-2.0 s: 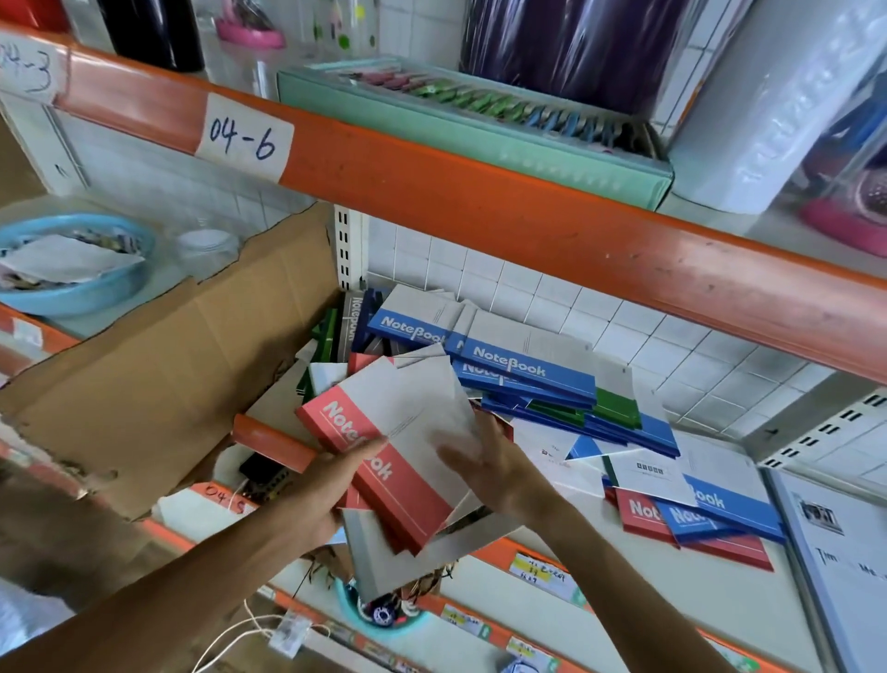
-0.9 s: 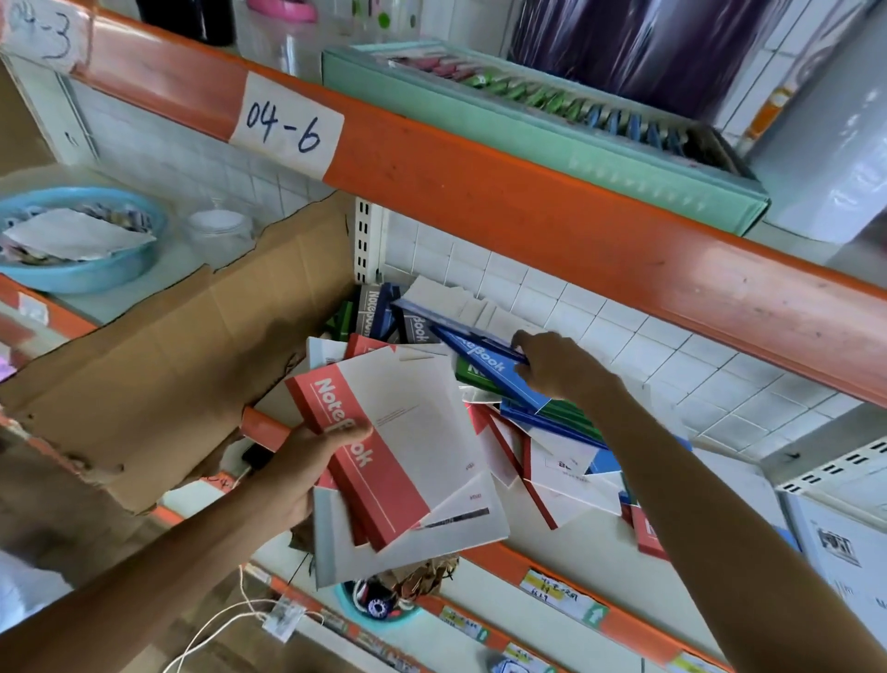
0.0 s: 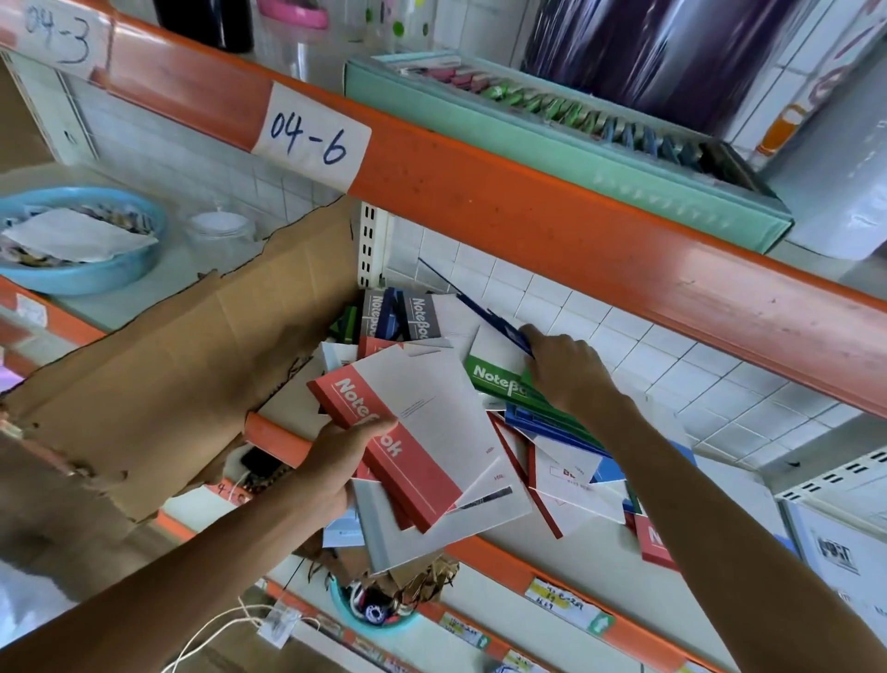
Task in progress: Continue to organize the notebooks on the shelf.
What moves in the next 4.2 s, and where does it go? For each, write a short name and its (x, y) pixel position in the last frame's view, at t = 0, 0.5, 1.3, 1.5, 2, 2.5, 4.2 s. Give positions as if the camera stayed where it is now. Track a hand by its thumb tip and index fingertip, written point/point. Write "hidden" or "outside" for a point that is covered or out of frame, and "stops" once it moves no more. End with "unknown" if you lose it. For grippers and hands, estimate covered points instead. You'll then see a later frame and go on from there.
blue and white notebook: (513, 336) (447, 402) (423, 466) (408, 463) (411, 456) (472, 463) outside
blue and white notebook: (457, 294) (367, 336) (373, 336) (366, 338) (408, 337) (464, 335) outside
red and white notebook: (409, 430) (348, 397) hidden hidden hidden (382, 357) outside
grey Time & Memory notebooks: (446, 520) (432, 524) (510, 513) (487, 524) (500, 488) hidden hidden
left hand: (400, 423)/(390, 425) (418, 416)/(413, 409) (402, 433)/(397, 439) (387, 428)/(386, 437) (393, 413)/(388, 427) (450, 402)/(439, 407) outside
right hand: (535, 354)/(525, 333) (400, 461)/(414, 402) (395, 340)/(407, 311) (355, 323)/(366, 299) (380, 362)/(387, 355) (483, 438)/(527, 426) outside

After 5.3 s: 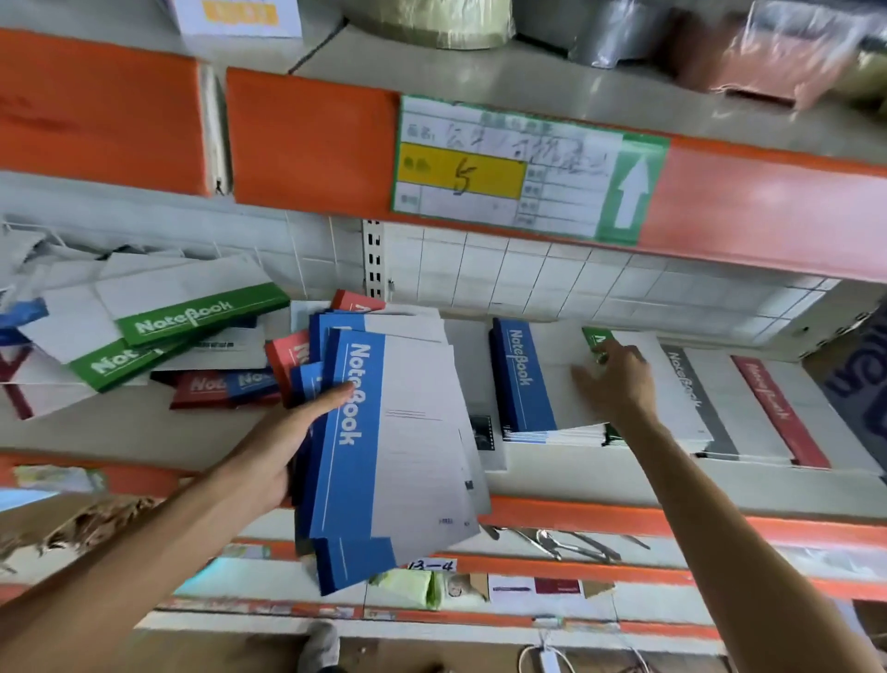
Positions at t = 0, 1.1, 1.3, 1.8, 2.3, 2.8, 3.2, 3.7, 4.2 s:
blue and white notebook: (395, 437) (390, 432) (405, 431) (409, 428) (553, 363) (546, 365) stops
blue and white notebook: (358, 559) (364, 554) (332, 484) (335, 464) (373, 437) (374, 435) (379, 437) (387, 443) (391, 437)
blue and white notebook: (377, 326) (380, 319) (376, 325) (371, 321) (357, 317) (354, 317) (361, 316) (374, 319) (372, 316)
red and white notebook: (288, 361) (293, 354) (293, 358) (287, 352) (272, 345) (268, 346) (279, 343) (287, 346) (288, 344)
red and white notebook: (358, 301) (360, 295) (356, 302) (349, 294) (335, 289) (334, 289) (342, 289) (352, 290) (352, 287)
grey Time & Memory notebooks: (474, 479) (483, 474) (478, 469) (465, 459) (454, 448) (458, 450) (464, 453) (472, 456) (480, 461)
left hand: (364, 388)/(362, 395) (365, 375)/(368, 384) (360, 376)/(365, 390) (353, 364)/(358, 379) (339, 359)/(343, 375) (336, 357)/(341, 371) (343, 360)/(347, 375) (352, 362)/(355, 376) (356, 359)/(361, 376)
right hand: (579, 369)/(593, 358) (441, 405)/(472, 388) (448, 405)/(466, 399) (464, 411)/(468, 421) (593, 346)/(596, 349) (581, 357)/(593, 351) (564, 378)/(573, 373) (551, 386)/(571, 384) (466, 367)/(469, 388)

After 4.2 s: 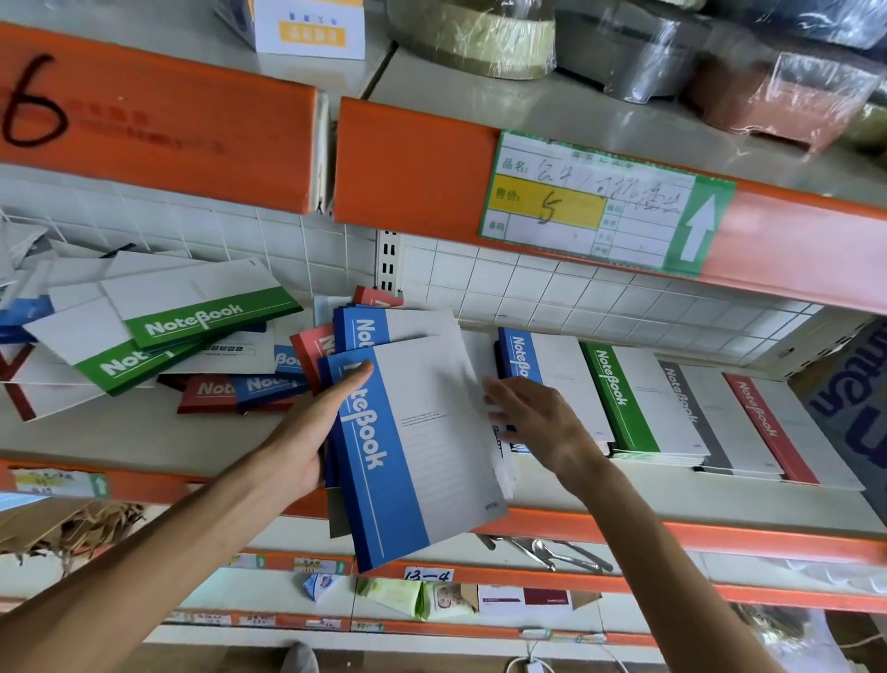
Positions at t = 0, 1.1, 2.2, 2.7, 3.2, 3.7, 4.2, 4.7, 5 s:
blue and white notebook: (416, 447) (555, 372) (552, 377) (552, 377) (552, 377) hidden hidden hidden hidden
blue and white notebook: (395, 326) (383, 402) (390, 395) (384, 397) (402, 403) (526, 378) (559, 383) (552, 376) (552, 376)
red and white notebook: (312, 351) (284, 364) (291, 357) (288, 359) (310, 364) (301, 361) (293, 358) (301, 356) (310, 353)
red and white notebook: (377, 297) (345, 307) (353, 299) (350, 299) (369, 308) (361, 305) (357, 299) (364, 297) (369, 295)
grey Time & Memory notebooks: (499, 472) (400, 504) (403, 501) (406, 500) (419, 510) (410, 508) (405, 506) (412, 505) (423, 499)
left hand: (380, 368)/(381, 384) (355, 387)/(346, 389) (360, 380)/(351, 382) (357, 382)/(351, 384) (375, 385)/(372, 393) (367, 389)/(361, 393) (361, 383)/(354, 389) (369, 381)/(364, 383) (370, 360)/(371, 375)
right hand: (486, 379)/(484, 399) (584, 363)/(593, 363) (520, 447)/(499, 411) (516, 445)/(499, 406) (445, 405)/(464, 404) (558, 384)/(575, 381) (586, 391)/(599, 384) (514, 389)/(514, 391) (446, 386)/(457, 393)

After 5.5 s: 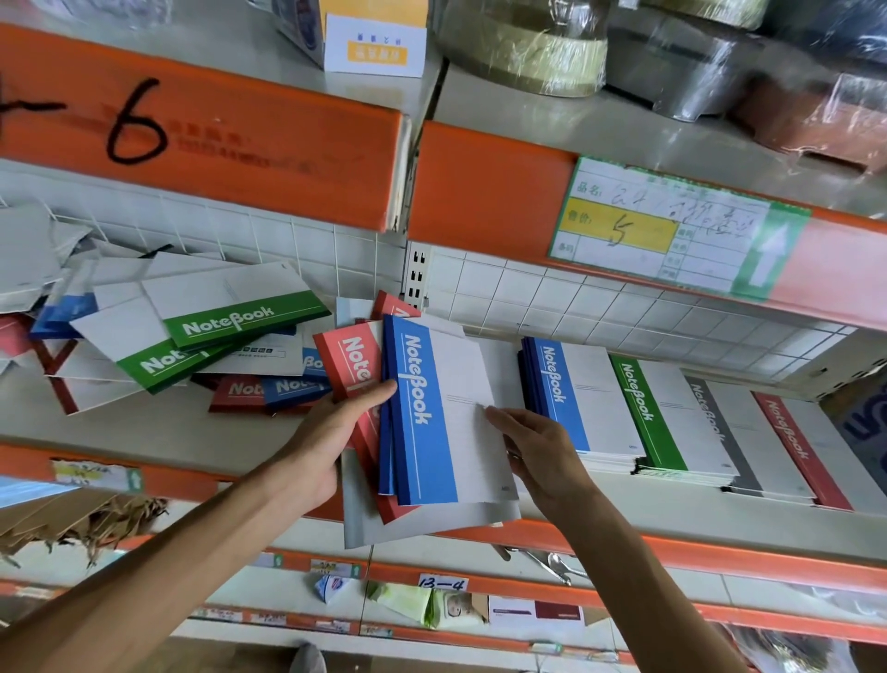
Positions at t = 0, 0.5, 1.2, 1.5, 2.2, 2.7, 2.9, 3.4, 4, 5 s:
blue and white notebook: (453, 412) (535, 399) (586, 396) (588, 393) (588, 393) hidden hidden hidden hidden hidden
blue and white notebook: hidden (436, 408) (443, 402) (460, 402) (476, 411) (585, 381) (593, 388) stops
blue and white notebook: hidden hidden hidden hidden hidden (443, 398) (450, 396) (452, 390) (454, 395) (498, 409)
red and white notebook: (355, 375) (345, 379) (336, 366) (350, 367) (367, 386) (350, 379) (347, 377) (344, 378) (346, 380) (394, 400)
red and white notebook: (395, 305) (385, 304) (378, 302) (394, 300) (399, 303) (379, 292) (379, 292) (375, 291) (378, 295) (390, 292)
grey Time & Memory notebooks: (437, 518) (430, 511) (426, 503) (440, 506) (421, 518) (427, 495) (430, 494) (426, 495) (424, 500) (410, 504)
left hand: (400, 386)/(395, 388) (389, 392)/(381, 388) (380, 386)/(373, 381) (399, 390)/(392, 383) (406, 393)/(399, 387) (386, 385)/(379, 377) (387, 385)/(379, 375) (383, 385)/(375, 373) (385, 389)/(376, 378) (396, 381)/(388, 375)
right hand: (491, 412)/(483, 417) (569, 396)/(574, 403) (606, 392)/(621, 383) (509, 389)/(501, 408) (495, 402)/(497, 411) (608, 371)/(621, 377) (619, 379)/(630, 384) (603, 391)/(628, 389) (577, 398)/(607, 385) (536, 403)/(540, 404)

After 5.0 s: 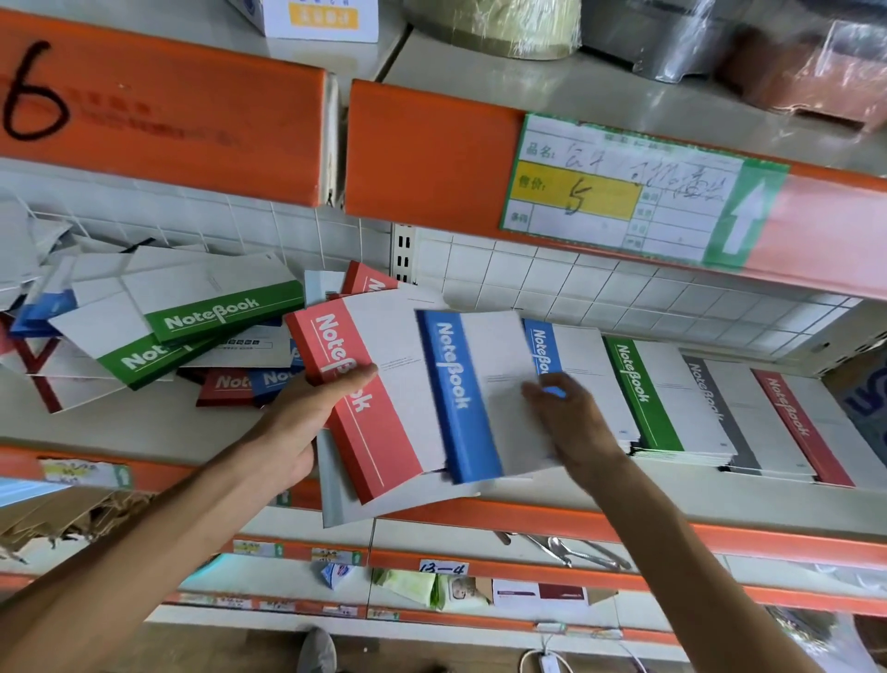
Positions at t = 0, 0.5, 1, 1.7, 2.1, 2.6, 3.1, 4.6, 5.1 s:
blue and white notebook: (488, 394) (585, 375) stops
red and white notebook: (377, 389) (385, 388) (388, 389) (440, 370) (542, 389) (672, 428) (770, 457) (831, 426) outside
red and white notebook: hidden hidden hidden hidden (500, 476) (666, 531) (721, 449) outside (854, 438)
red and white notebook: (369, 278) (362, 276) (364, 274) (427, 240) (499, 277) (602, 371) (624, 363) (772, 381) (770, 374)
grey Time & Memory notebooks: (395, 493) (409, 485) (415, 486) (457, 493) (516, 522) (604, 540) (639, 545) (812, 534) (812, 533)
left hand: (378, 370)/(370, 363) (371, 371)/(365, 360) (375, 369)/(366, 358) (422, 345)/(420, 332) (511, 383)/(504, 369) (623, 433)/(630, 412) (648, 427)/(642, 400) (806, 432)/(768, 408) (806, 425)/(774, 406)
right hand: (526, 387)/(530, 389) (620, 369)/(624, 368) (609, 376)/(621, 376) (491, 374)/(514, 397) (615, 394)/(597, 439) (740, 438)/(738, 493) (848, 479)/(796, 490) (823, 447)/(829, 429) (868, 420)/(811, 423)

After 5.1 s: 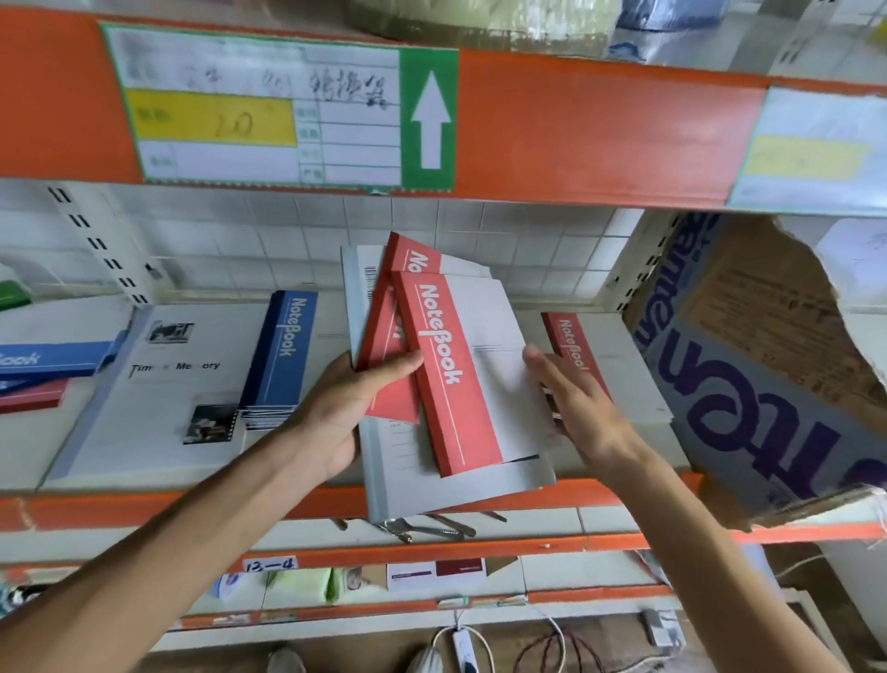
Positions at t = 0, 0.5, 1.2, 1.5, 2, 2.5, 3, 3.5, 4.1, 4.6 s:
red and white notebook: (471, 369) (614, 349) (599, 362) (600, 362) (605, 364) (606, 364) (603, 364) (604, 367) hidden hidden
red and white notebook: (395, 312) (427, 331) (421, 337) (415, 335) (408, 342) (402, 348) (398, 349) (451, 387) (610, 367) (607, 366)
grey Time & Memory notebooks: (437, 479) (446, 442) (436, 450) (431, 450) (423, 461) (421, 467) (419, 470) (421, 395) (441, 388) (430, 393)
left hand: (424, 363)/(423, 347) (402, 342)/(399, 335) (397, 350)/(396, 341) (390, 348)/(387, 339) (386, 354)/(379, 344) (375, 363)/(379, 351) (376, 359)/(377, 351) (420, 386)/(412, 368) (398, 354)/(398, 353) (397, 345)/(386, 352)
right hand: (530, 349)/(513, 361) (642, 345)/(650, 349) (554, 378)/(564, 350) (563, 376)/(567, 353) (570, 380)/(578, 360) (564, 384)/(576, 362) (564, 378)/(574, 356) (495, 373)/(489, 385) (631, 340)/(635, 327) (563, 374)/(582, 357)

